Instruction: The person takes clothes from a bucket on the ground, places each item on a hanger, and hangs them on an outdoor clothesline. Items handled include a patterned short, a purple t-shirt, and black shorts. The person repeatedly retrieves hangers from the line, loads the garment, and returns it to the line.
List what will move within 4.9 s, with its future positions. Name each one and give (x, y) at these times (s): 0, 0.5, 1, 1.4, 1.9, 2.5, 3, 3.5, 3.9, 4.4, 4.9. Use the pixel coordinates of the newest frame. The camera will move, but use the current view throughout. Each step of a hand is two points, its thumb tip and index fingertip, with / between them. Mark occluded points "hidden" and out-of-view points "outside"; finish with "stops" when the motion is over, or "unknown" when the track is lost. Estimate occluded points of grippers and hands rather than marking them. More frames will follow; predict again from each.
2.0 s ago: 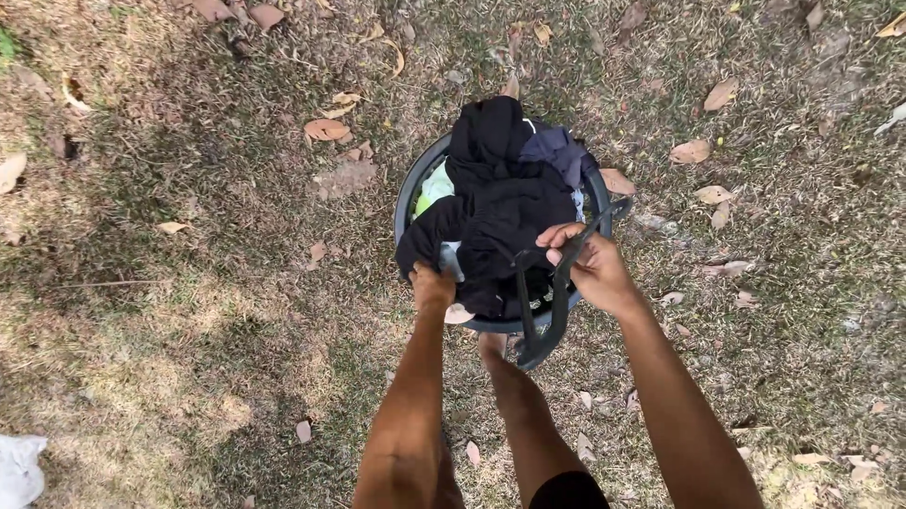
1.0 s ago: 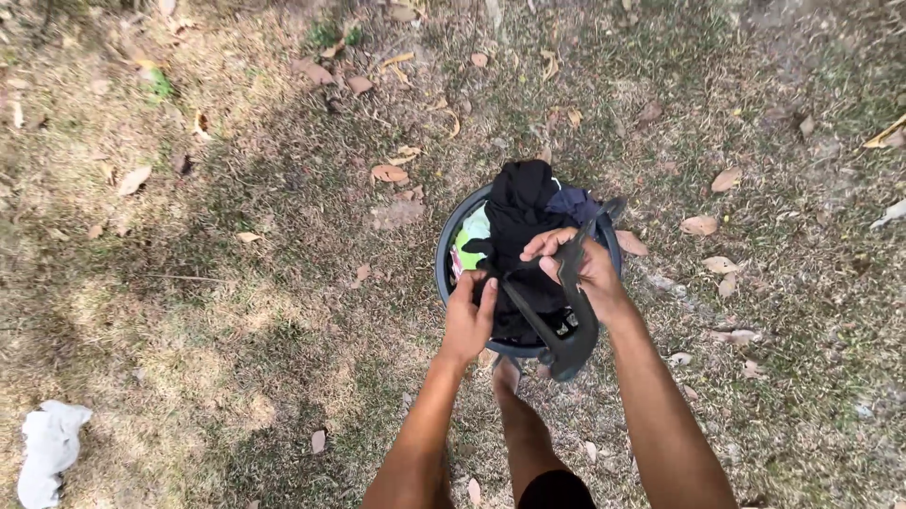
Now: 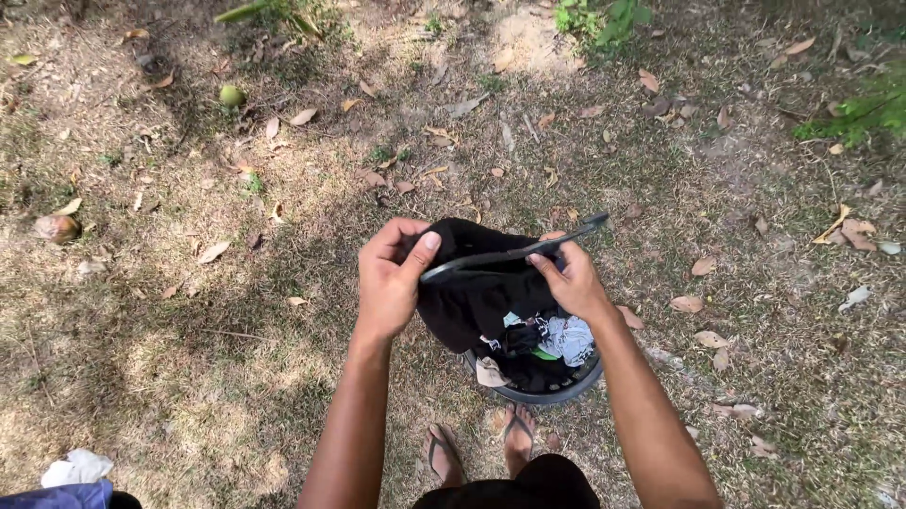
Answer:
black shorts: (481, 294) (443, 320) (384, 336) (397, 351) (393, 396) (401, 385) (433, 390) (486, 401) (520, 437) (549, 447) (550, 428)
dark gray plastic hanger: (507, 256) (490, 234) (467, 252) (449, 254) (428, 292) (443, 294) (478, 293) (557, 326) (586, 371) (661, 363) (664, 373)
left hand: (435, 234)/(436, 232) (328, 237)/(333, 241) (282, 241)/(289, 239) (318, 230)/(321, 231) (335, 320)/(334, 311) (338, 322)/(329, 314) (354, 299)/(358, 282) (449, 326)/(467, 291) (484, 345)/(489, 337) (538, 336)/(547, 324) (531, 356)/(575, 313)
right hand: (532, 259)/(534, 251) (548, 249)/(551, 244) (498, 276)/(507, 277) (484, 277)/(489, 264) (487, 323)/(508, 282) (526, 318)/(534, 313) (581, 328)/(596, 336) (677, 389)/(699, 409) (765, 459)/(775, 465) (752, 480)/(801, 460) (743, 475)/(785, 465)

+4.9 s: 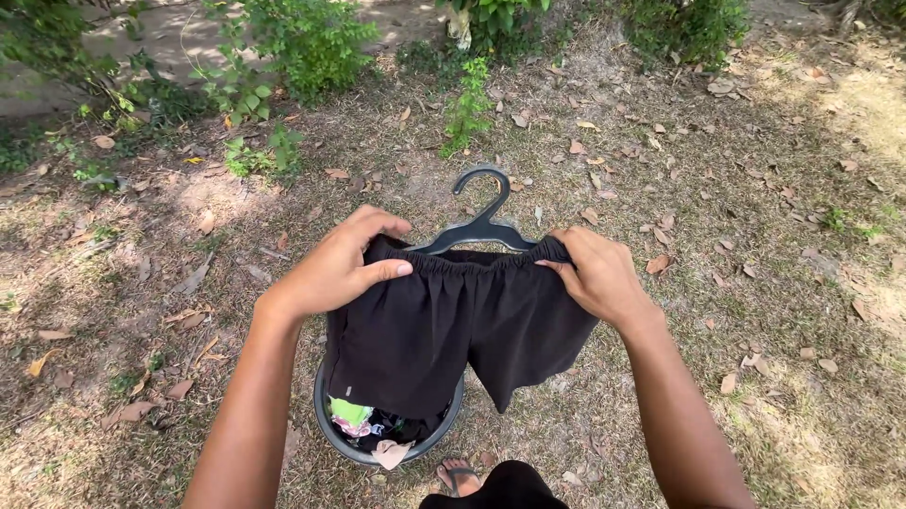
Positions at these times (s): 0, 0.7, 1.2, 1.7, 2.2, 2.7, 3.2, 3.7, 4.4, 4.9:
black shorts: (456, 322) (441, 317) (383, 340) (321, 369) (249, 453) outside outside outside outside outside
dark gray plastic hanger: (474, 233) (444, 220) (353, 236) (250, 290) (125, 422) outside outside outside outside outside
left hand: (408, 268)/(410, 230) (364, 264)/(366, 235) (273, 307)/(269, 277) (189, 400)/(162, 386) outside outside outside outside outside outside
right hand: (546, 260)/(552, 240) (519, 244)/(527, 218) (447, 237)/(452, 220) (349, 253)/(349, 240) (237, 324)/(230, 308) (144, 456)/(129, 442) outside outside outside outside

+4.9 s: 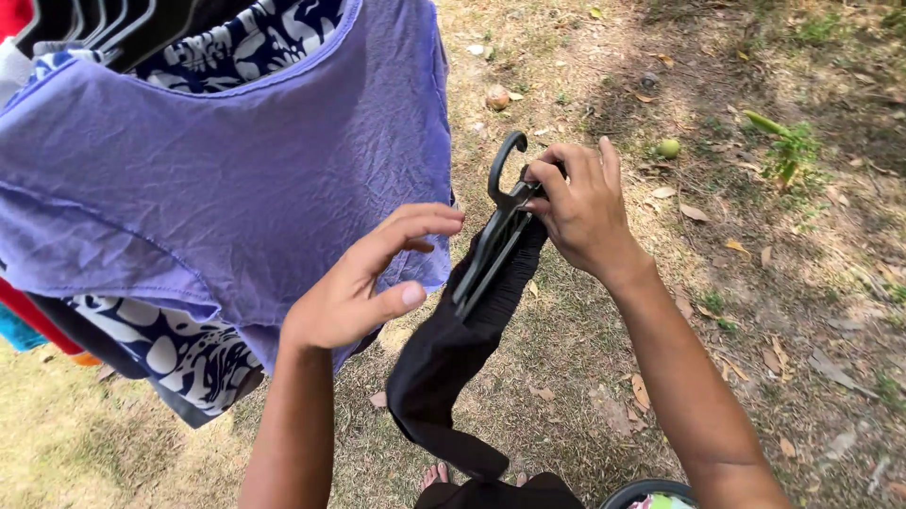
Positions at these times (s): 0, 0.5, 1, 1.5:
black shorts: (460, 339) (467, 322) (470, 325) (380, 334)
dark gray plastic hanger: (498, 226) (490, 196) (472, 199) (384, 198)
left hand: (430, 293)/(461, 224) (416, 296)/(423, 231) (397, 286)/(405, 239) (310, 302)/(312, 252)
right hand: (521, 206)/(531, 173) (527, 203)/(543, 174) (510, 205)/(525, 180) (426, 199)/(437, 174)

